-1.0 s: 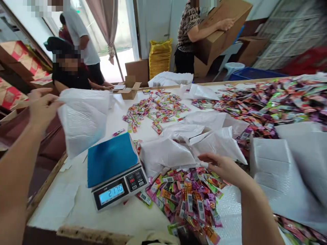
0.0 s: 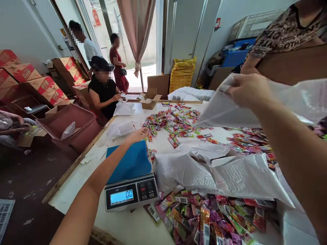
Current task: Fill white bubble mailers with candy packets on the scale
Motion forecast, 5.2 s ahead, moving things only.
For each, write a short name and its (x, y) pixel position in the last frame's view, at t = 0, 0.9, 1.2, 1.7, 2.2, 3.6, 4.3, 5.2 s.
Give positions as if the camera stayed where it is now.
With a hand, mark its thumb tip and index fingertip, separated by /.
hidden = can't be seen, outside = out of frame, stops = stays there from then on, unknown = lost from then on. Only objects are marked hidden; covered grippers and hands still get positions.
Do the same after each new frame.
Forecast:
white bubble mailer: (261, 104) (121, 170) (126, 164) (128, 162) (125, 159) (132, 159) stops
bunch of candy packets: hidden hidden hidden hidden hidden hidden (148, 158) (209, 205)
right hand: (218, 86)/(218, 88) (143, 167)/(142, 165) (169, 175)/(169, 173) (152, 172)/(150, 172) unknown

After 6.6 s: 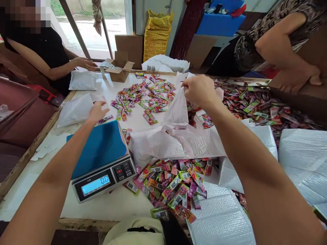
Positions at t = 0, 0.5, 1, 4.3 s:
white bubble mailer: (178, 109) (113, 114) (97, 145) (103, 145)
left hand: (110, 110)/(105, 107) (64, 121)/(83, 117) (59, 155)/(58, 154) (72, 207)/(58, 205)
right hand: (186, 85)/(184, 87) (119, 77)/(100, 79) (119, 133)/(111, 130) (161, 156)/(163, 150)

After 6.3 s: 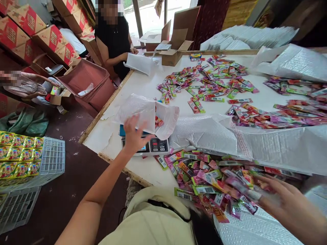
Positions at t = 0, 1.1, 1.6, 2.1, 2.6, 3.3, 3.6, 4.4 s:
white bubble mailer: (148, 114) (145, 78) (145, 82) stops
white bubble mailer: (203, 133) (203, 133) (203, 129) (274, 98) (142, 98) (142, 111) stops
left hand: (150, 130)/(142, 120) (147, 69)/(140, 76) (168, 94)/(166, 87) (177, 111)/(178, 115) (118, 102)/(118, 105) (109, 118)/(102, 115) (112, 118)/(106, 115) (115, 124)/(110, 119)
right hand: (257, 191)/(254, 179) (322, 148)/outside (239, 128)/(241, 122) (213, 71)/(217, 74) (138, 88)/(144, 87) (182, 127)/(186, 122) (177, 126)/(179, 123) (187, 152)/(181, 144)

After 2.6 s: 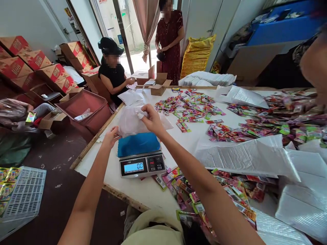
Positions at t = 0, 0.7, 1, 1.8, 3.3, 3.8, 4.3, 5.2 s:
white bubble mailer: (141, 121) (141, 133) (141, 133) (141, 133) (140, 132) (142, 134) stops
left hand: (119, 125)/(119, 127) (109, 140)/(103, 137) (112, 140)/(106, 137) (116, 145)/(112, 140) (151, 142)/(142, 130) (125, 143)/(115, 136) (128, 143)/(120, 136) (125, 144)/(118, 139)
right hand: (140, 115)/(144, 114) (175, 145)/(178, 140) (171, 144)/(173, 141) (183, 169)/(177, 162) unknown

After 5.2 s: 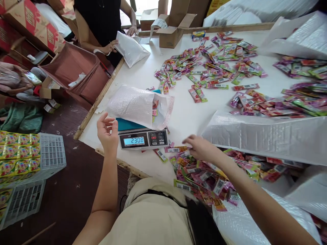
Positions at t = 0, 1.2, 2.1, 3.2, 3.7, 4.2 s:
white bubble mailer: (139, 107) (139, 107) (137, 103) (141, 65) (166, 48) (166, 48)
white bubble mailer: (266, 136) (266, 136) (266, 136) (276, 117) (194, 37) (135, 107)
left hand: (117, 120)/(108, 113) (116, 122)/(108, 115) (147, 123)/(150, 124) (160, 77)/(157, 69) (149, 83)/(160, 93) (111, 96)/(112, 99)
right hand: (192, 147)/(183, 145) (185, 133)/(182, 132) (154, 101)/(152, 101) (324, 103)/outside outside (158, 110)/(156, 113)

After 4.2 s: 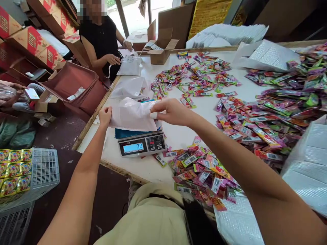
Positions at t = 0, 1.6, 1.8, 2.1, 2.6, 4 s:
white bubble mailer: (134, 115) (147, 114) stops
bunch of candy packets: hidden hidden hidden (153, 120) (240, 151) hidden
left hand: (111, 107)/(111, 110) (125, 124)/(126, 123) (125, 126)/(125, 125) (135, 128)/(135, 127) (127, 128)/(127, 126) (154, 135)/(139, 112)
right hand: (155, 116)/(153, 119) (153, 123)/(152, 117) (149, 120)/(145, 113) (157, 119)/(152, 118) (247, 158)/(245, 151) (190, 136)/(189, 136)

